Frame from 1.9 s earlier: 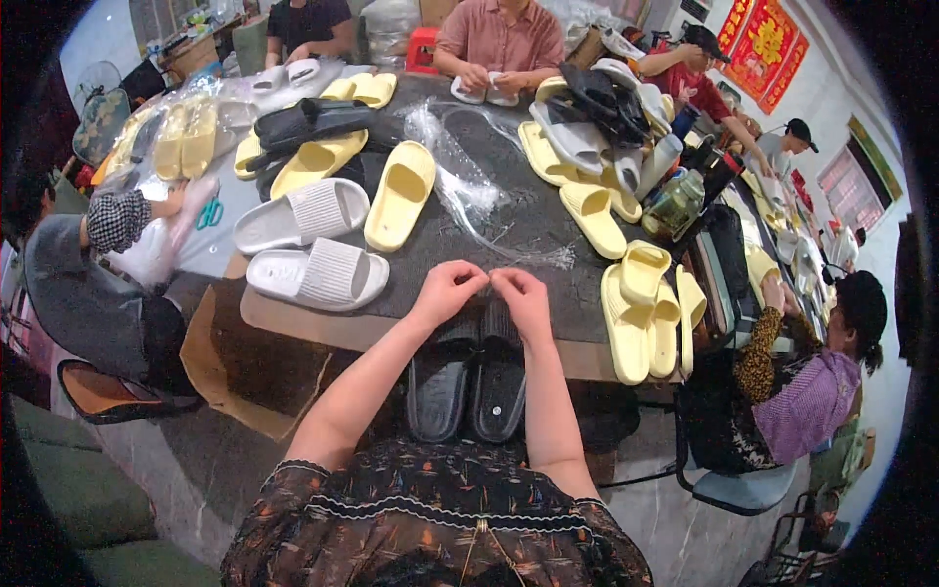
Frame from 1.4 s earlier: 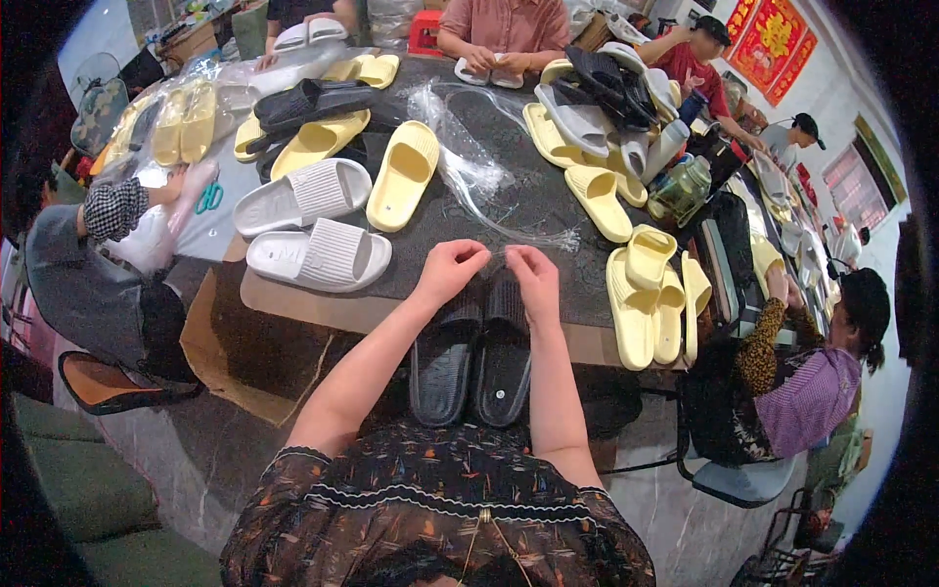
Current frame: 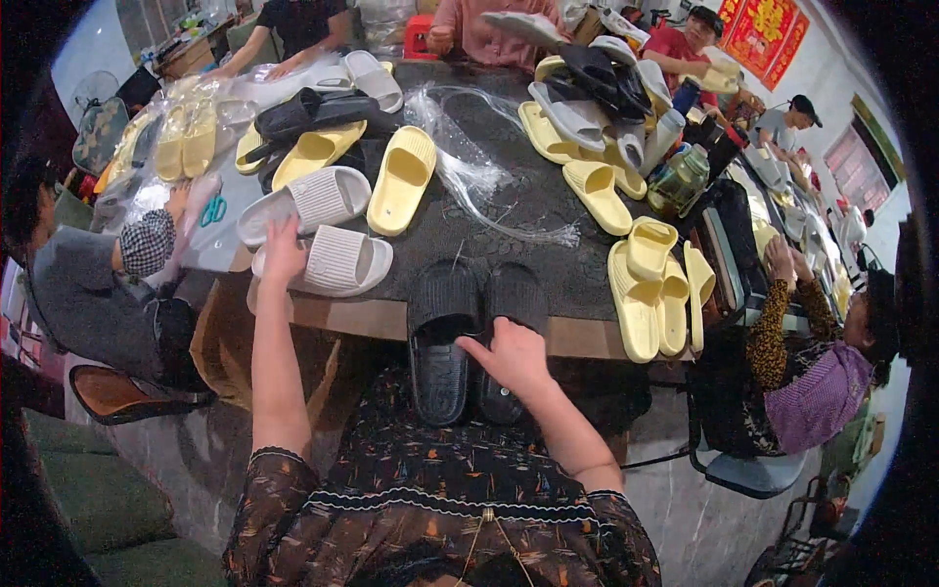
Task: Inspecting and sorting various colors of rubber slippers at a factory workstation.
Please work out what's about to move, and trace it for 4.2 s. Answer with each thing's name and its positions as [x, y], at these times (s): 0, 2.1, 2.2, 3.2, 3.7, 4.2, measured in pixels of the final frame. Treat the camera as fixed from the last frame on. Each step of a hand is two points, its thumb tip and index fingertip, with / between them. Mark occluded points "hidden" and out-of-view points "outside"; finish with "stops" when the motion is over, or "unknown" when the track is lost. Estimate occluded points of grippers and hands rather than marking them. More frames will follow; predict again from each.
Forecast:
black rubber slipper: [443, 342] [630, 237] stops
black rubber slipper: [512, 335] [681, 231] stops
light gray rubber slipper: [304, 204] [440, 334] stops
light gray rubber slipper: [326, 261] [509, 340] stops
thin clear plastic ties: hidden [484, 264] [484, 263] [489, 242] [490, 246] [497, 241]
left hand: [304, 244]/[295, 214] [480, 270]/[478, 261] [480, 269]/[477, 261] [481, 237]/[479, 236] stops
right hand: [465, 341]/[499, 335] [525, 330]/[522, 293] [522, 330]/[522, 292] [497, 246]/[496, 247] [495, 249]/[494, 247] [503, 245]/[501, 244]

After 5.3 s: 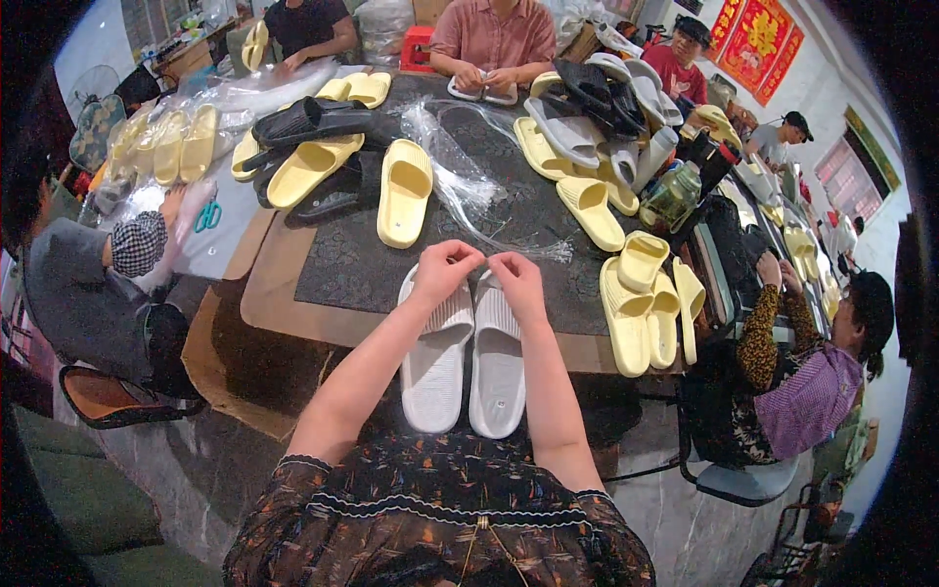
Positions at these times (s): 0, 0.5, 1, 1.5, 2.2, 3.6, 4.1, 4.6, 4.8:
thin clear plastic ties: [486, 260] [486, 261] [486, 256] [485, 260] [485, 256] [486, 260] [487, 258] [465, 250] [475, 246]
left hand: [477, 258]/[476, 257] [479, 258]/[478, 258] [475, 254]/[474, 254] [478, 257]/[476, 255] [477, 254]/[474, 254] [477, 255]/[475, 254] [477, 256]/[476, 255] [463, 245]/[464, 246] [473, 247]/[473, 246]
right hand: [491, 262]/[490, 262] [492, 262]/[490, 262] [495, 259]/[494, 261] [492, 260]/[490, 261] [493, 260]/[490, 261] [491, 262]/[489, 264] [493, 261]/[492, 264] [477, 334]/[491, 333] [458, 349]/[486, 343]

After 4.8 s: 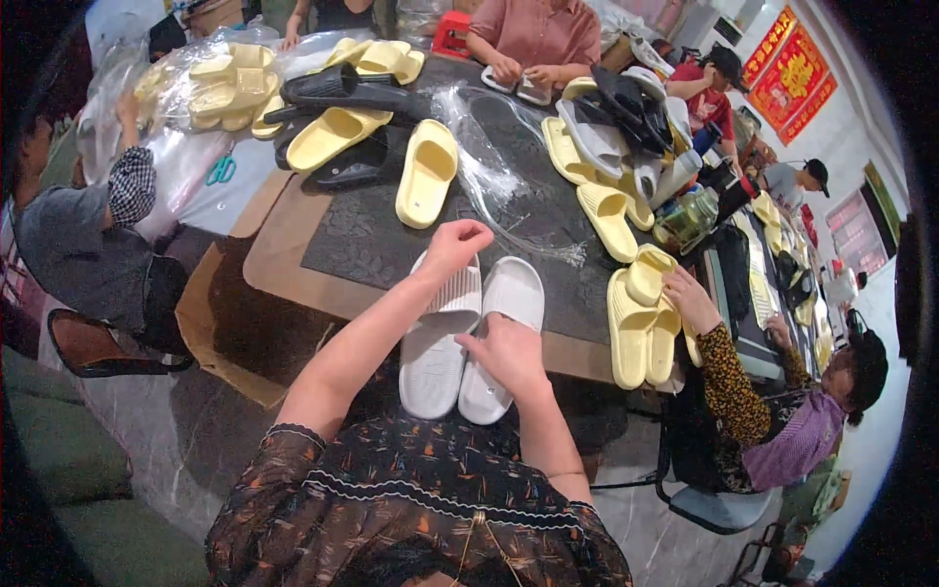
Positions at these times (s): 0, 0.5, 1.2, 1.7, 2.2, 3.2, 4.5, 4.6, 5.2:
light gray rubber slipper: [439, 335] [438, 326] [435, 324] [457, 323] [639, 283] [645, 270] stops
light gray rubber slipper: [502, 340] [502, 331] [500, 330] [523, 332] [682, 304] [688, 312] stops
black rubber slipper: [332, 87] [332, 85] [365, 63] [415, 17] [492, 168] [463, 280] [442, 336] stops
black rubber slipper: [384, 101] [384, 101] [387, 89] [443, 56] [558, 204] [506, 282] [502, 352] stops
thin clear plastic ties: [491, 238] hidden hidden hidden hidden hidden [486, 264] [492, 257] [499, 238]
left hand: [490, 239]/[489, 238] [376, 102]/[354, 76] [388, 80]/[343, 51] [416, 34]/outside [479, 239]/[427, 115] [448, 313]/[444, 240] [474, 275]/[479, 258] [485, 262]/[488, 244] [491, 247]/[491, 239]
right hand: [463, 339]/[491, 336] [467, 324]/[490, 330] [465, 324]/[488, 328] [489, 326]/[507, 330] [660, 288]/[684, 294] [513, 298]/[542, 270] [496, 266]/[498, 263] [492, 268]/[497, 267] [503, 249]/[512, 239]

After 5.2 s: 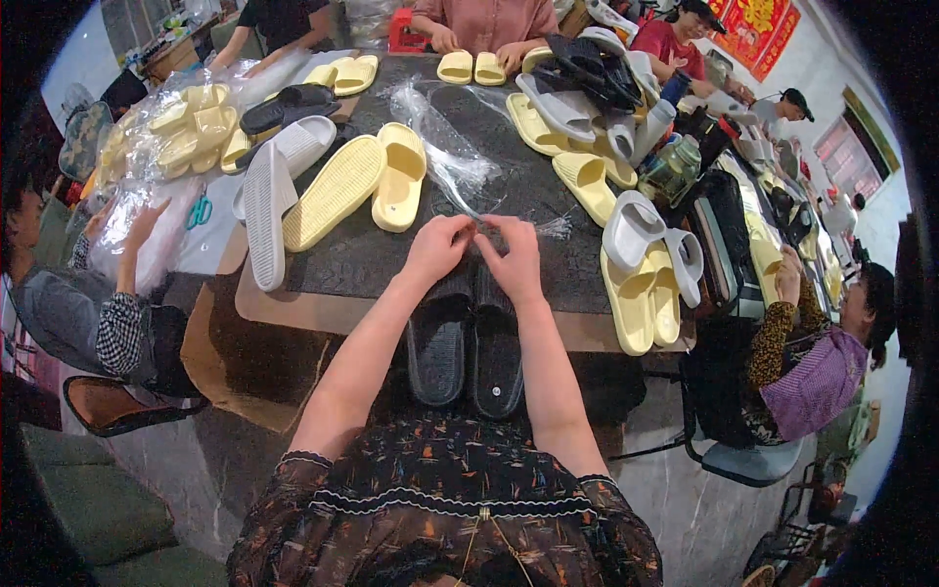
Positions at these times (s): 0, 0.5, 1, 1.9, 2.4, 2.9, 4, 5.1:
right hand: [482, 235]/[489, 223] [512, 232]/[514, 236] [494, 234]/[498, 233] [488, 238]/[492, 235] [496, 237]/[499, 236] [495, 236]/[498, 235] [485, 242]/[488, 240] [497, 236]/[501, 236]

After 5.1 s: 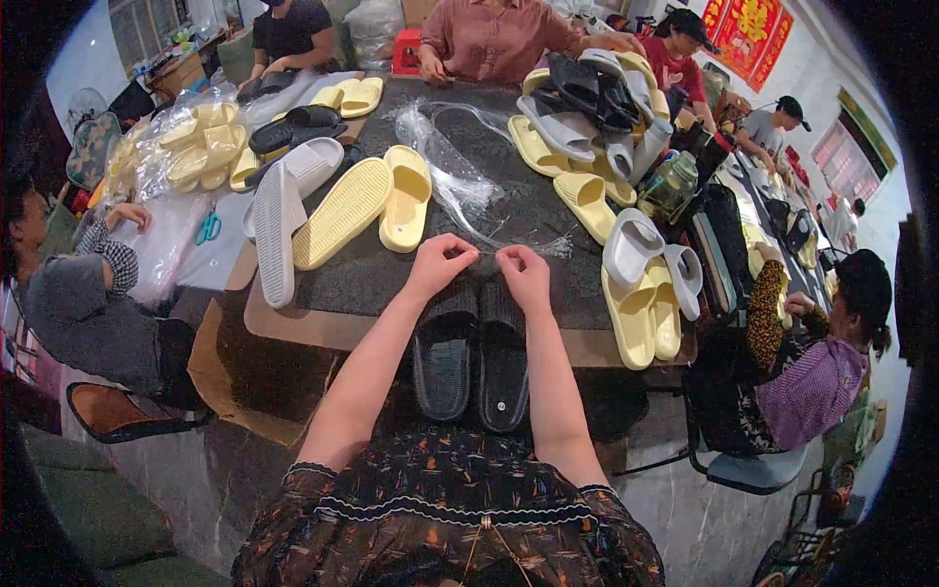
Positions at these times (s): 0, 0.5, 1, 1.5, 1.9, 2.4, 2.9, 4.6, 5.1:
black rubber slipper: [445, 351] [445, 351] [445, 351] [442, 347] [445, 339] [602, 234] [608, 210] stops
black rubber slipper: [503, 358] [503, 358] [503, 358] [504, 349] [510, 347] [651, 278] [664, 265] stops
yellow rubber slipper: [343, 213] [343, 213] [343, 213] [343, 213] [355, 200] [354, 188] [384, 241] [432, 356] [432, 360]
yellow rubber slipper: [405, 198] [405, 198] [405, 198] [405, 198] [405, 198] [398, 207] [479, 235] [497, 348] [496, 353]
thin clear plastic ties: [489, 254] [490, 252] [472, 244] [468, 239] hidden hidden hidden [482, 283] [469, 259]
left hand: [475, 255]/[473, 251] [478, 257]/[476, 255] [466, 244]/[464, 244] [463, 241]/[455, 228] [346, 232]/[332, 184] [342, 196]/[355, 182] [357, 259]/[420, 196] [478, 285]/[479, 281] [463, 255]/[466, 256]
right hand: [501, 255]/[504, 255] [504, 255]/[507, 254] [515, 257]/[518, 257] [463, 335]/[492, 343] [470, 332]/[492, 342] [634, 237]/[651, 255] [545, 262]/[589, 207] [519, 334]/[537, 306] [499, 290]/[513, 275]

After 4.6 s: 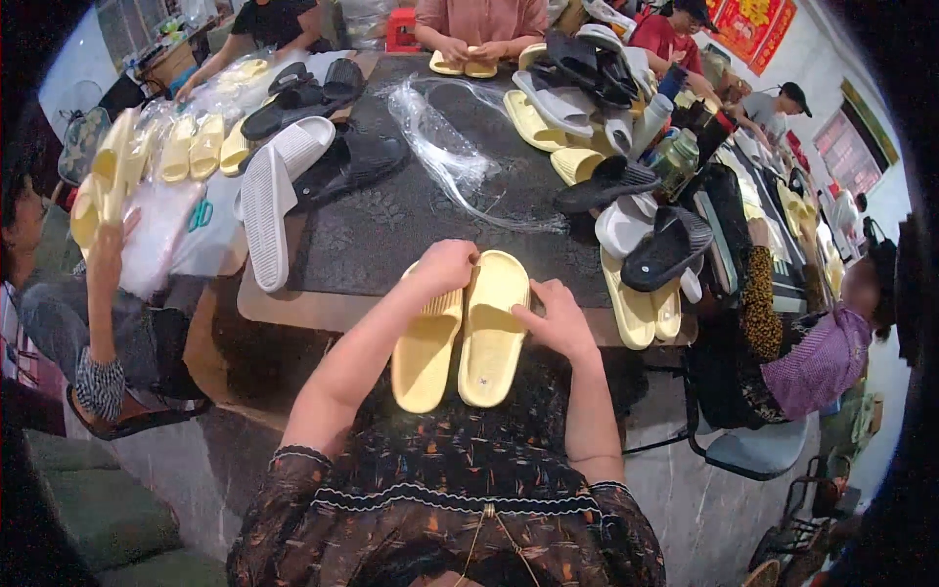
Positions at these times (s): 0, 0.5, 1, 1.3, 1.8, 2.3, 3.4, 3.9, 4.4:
thin clear plastic ties: [477, 261] [463, 236] [470, 239] [466, 233] [473, 238] stops
left hand: [472, 263]/[474, 259] [457, 232]/[460, 233] [462, 229]/[465, 223] [462, 228]/[463, 228] [465, 231]/[467, 233] stops
right hand: [515, 313]/[534, 284] [494, 269]/[508, 252] [474, 246]/[476, 247] stops

